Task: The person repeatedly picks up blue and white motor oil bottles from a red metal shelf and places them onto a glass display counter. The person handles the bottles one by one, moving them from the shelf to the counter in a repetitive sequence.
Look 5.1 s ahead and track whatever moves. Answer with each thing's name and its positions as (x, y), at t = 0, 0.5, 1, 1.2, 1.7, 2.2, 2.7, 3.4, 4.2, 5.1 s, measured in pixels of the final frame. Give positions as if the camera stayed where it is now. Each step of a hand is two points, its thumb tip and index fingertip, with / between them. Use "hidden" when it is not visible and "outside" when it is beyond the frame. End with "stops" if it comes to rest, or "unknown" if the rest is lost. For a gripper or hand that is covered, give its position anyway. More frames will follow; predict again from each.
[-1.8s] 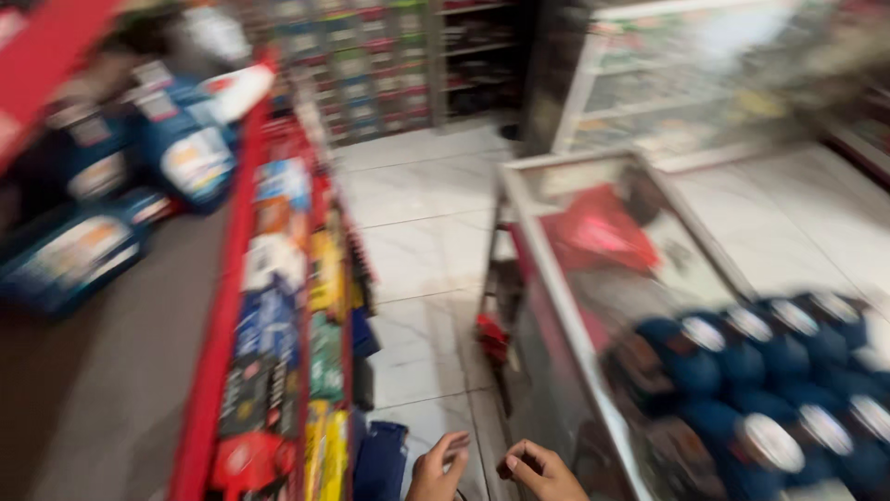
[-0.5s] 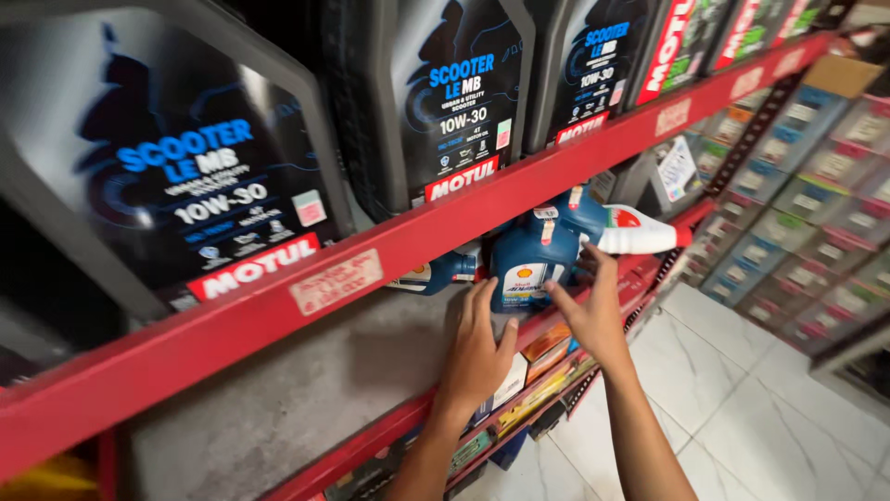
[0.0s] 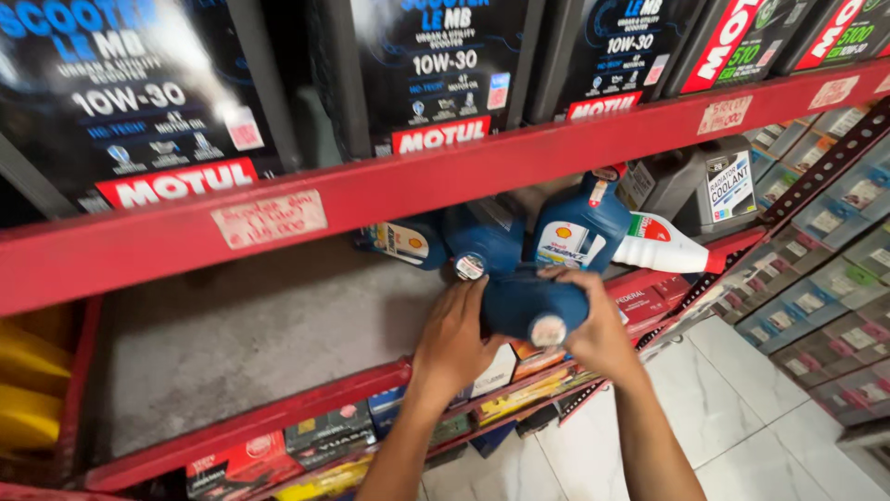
blue Shell motor oil bottle: (535, 309) (583, 385) outside outside outside hidden hidden hidden hidden hidden
left hand: (502, 329)/(483, 273) (488, 341)/(500, 304) (526, 403)/(526, 398) outside outside outside unknown
right hand: (538, 327)/(560, 277) (584, 413)/(635, 378) outside outside outside outside unknown

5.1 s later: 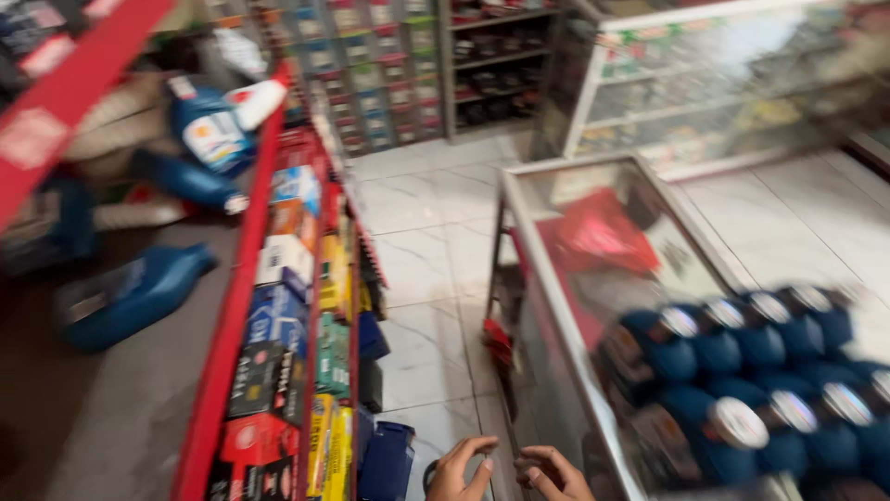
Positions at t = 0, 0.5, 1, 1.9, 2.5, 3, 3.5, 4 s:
blue Shell motor oil bottle: (188, 181) (188, 181) (188, 181) (195, 167) (362, 279) (444, 398) (535, 463) (637, 487)
left hand: (487, 459)/(491, 440) (259, 368)/(252, 346) (116, 258)/(91, 236) (133, 205)/(102, 191) (314, 265)/(300, 224) (414, 377)/(426, 361) (515, 442)/(534, 414) (634, 460)/(662, 435)
right hand: (531, 465)/(524, 450) (336, 361)/(332, 353) (133, 194)/(127, 154) (159, 118)/(161, 85) (342, 256)/(339, 216) (436, 375)/(410, 353) (582, 461)/(573, 428) (627, 498)/(673, 479)

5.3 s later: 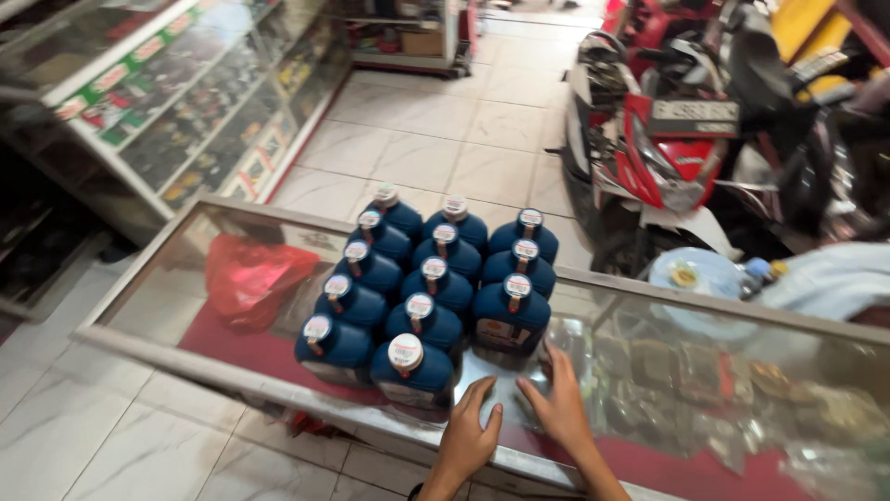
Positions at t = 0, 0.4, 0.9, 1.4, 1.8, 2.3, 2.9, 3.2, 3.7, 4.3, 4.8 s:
left hand: (498, 406)/(493, 377) outside/(418, 487) outside outside unknown
right hand: (520, 381)/(546, 340) (491, 489)/(470, 488) outside outside outside unknown

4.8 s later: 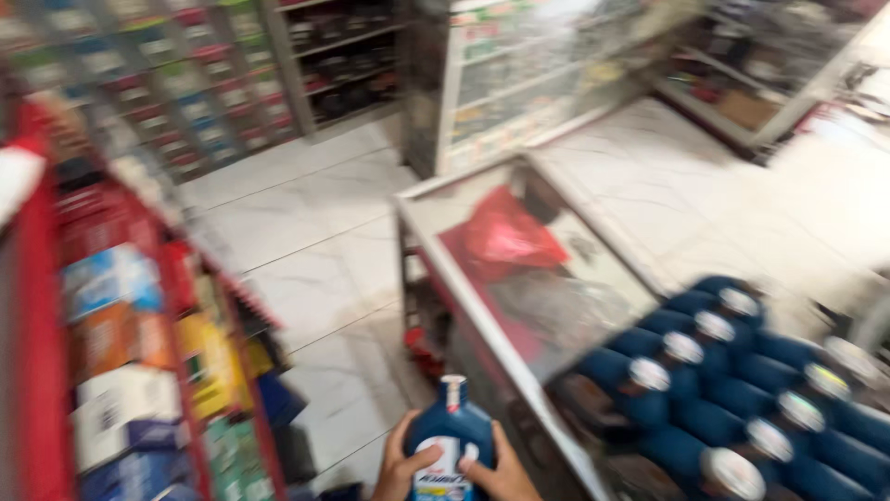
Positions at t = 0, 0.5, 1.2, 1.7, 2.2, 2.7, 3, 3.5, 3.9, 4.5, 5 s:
blue Shell motor oil bottle: (448, 448) outside outside outside (817, 415) stops
left hand: (435, 454)/(433, 422) outside outside outside outside (491, 494)/(486, 476) (318, 500)/(282, 477) (28, 498)/outside outside outside outside
right hand: (464, 465)/(476, 423) outside outside outside unknown

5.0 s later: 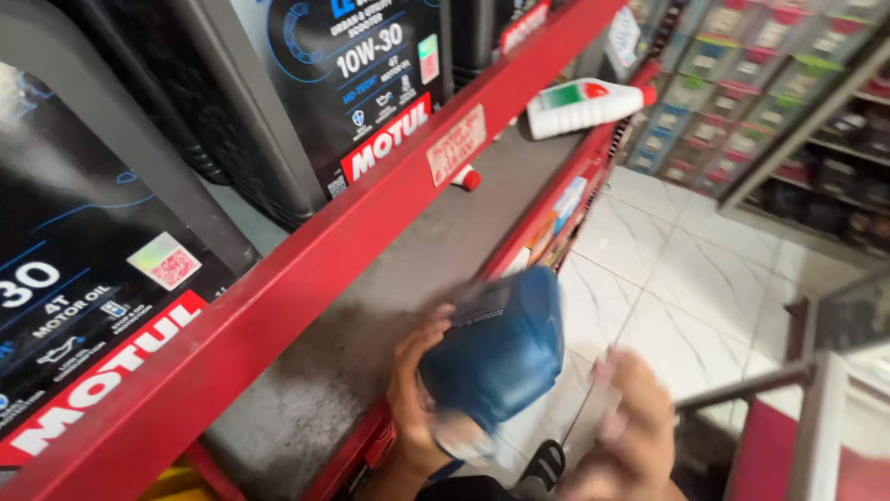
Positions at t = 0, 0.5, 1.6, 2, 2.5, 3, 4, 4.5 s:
blue Shell motor oil bottle: (489, 355) outside outside outside outside stops
left hand: (469, 392)/(438, 337) outside/(646, 495) outside outside outside outside (409, 207)/(376, 176) (370, 189)/(339, 180)
right hand: (561, 459)/(596, 395) outside outside outside outside outside (386, 86)/(373, 87) (284, 42)/(268, 47)

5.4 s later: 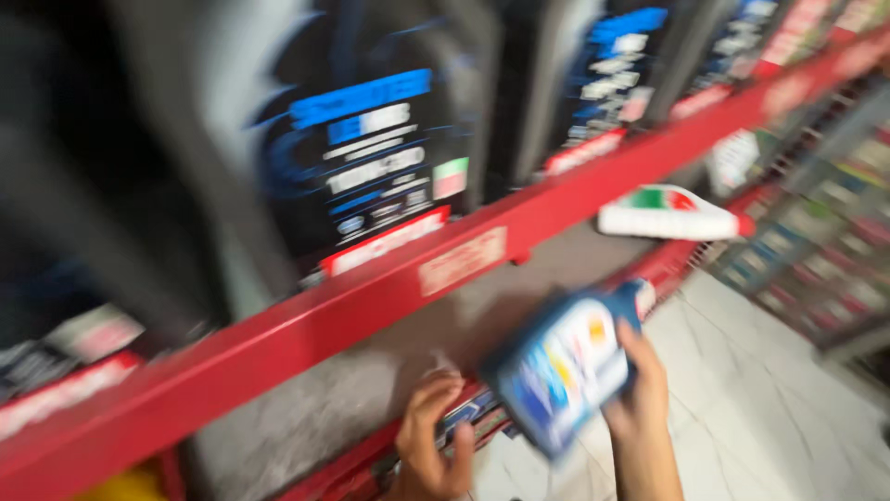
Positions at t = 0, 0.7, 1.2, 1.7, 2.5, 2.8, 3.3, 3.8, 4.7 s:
blue Shell motor oil bottle: (563, 369) outside outside outside hidden hidden hidden hidden hidden
left hand: (464, 418)/(459, 387) outside outside outside unknown
right hand: (619, 336)/(600, 318) outside outside outside outside outside outside outside outside

